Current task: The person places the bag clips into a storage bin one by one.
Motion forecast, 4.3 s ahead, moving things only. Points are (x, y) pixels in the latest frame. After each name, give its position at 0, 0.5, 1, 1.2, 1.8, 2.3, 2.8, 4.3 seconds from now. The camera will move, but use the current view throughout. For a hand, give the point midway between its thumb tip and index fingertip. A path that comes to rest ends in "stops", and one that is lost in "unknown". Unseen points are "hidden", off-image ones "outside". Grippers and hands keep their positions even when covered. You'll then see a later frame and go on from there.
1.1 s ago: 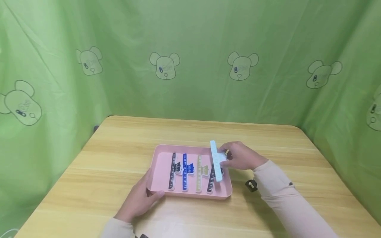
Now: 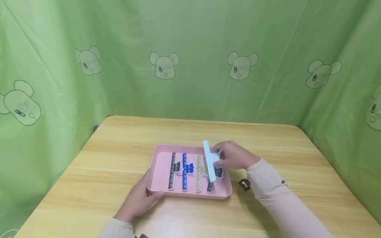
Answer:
light blue bag clip: (210, 160) (208, 160) (205, 160) (204, 161) (201, 161) (198, 161) (195, 162) (183, 167)
right hand: (222, 158) (220, 158) (216, 157) (215, 157) (212, 157) (209, 158) (206, 159) (194, 164)

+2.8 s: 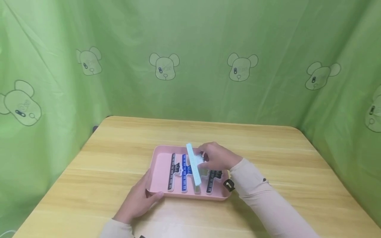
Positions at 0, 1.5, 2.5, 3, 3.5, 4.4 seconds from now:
light blue bag clip: (195, 163) (183, 167) (174, 170) (171, 171) (168, 173) (163, 172)
right hand: (205, 159) (194, 165) (186, 168) (183, 169) (180, 169) (178, 168)

